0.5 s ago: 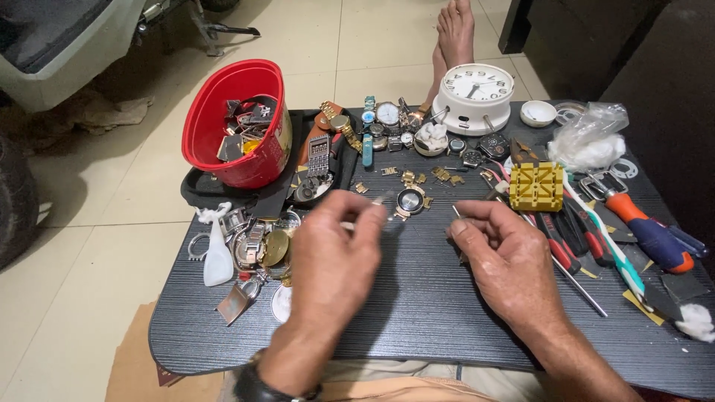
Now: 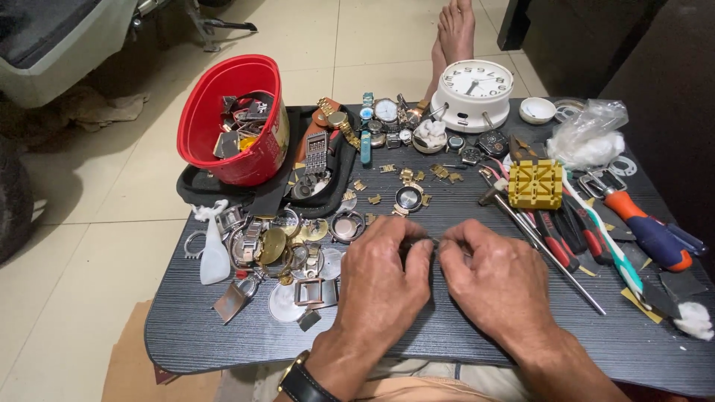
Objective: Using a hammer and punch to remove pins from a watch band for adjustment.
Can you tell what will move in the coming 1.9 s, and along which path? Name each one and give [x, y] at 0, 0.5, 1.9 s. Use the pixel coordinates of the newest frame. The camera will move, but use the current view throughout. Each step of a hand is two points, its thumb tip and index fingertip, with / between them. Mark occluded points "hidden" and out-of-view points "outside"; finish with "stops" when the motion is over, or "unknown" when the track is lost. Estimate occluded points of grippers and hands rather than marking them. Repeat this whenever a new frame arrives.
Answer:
left hand: [421, 248]/[420, 243] [420, 253]/[409, 205] [424, 245]/[415, 211]

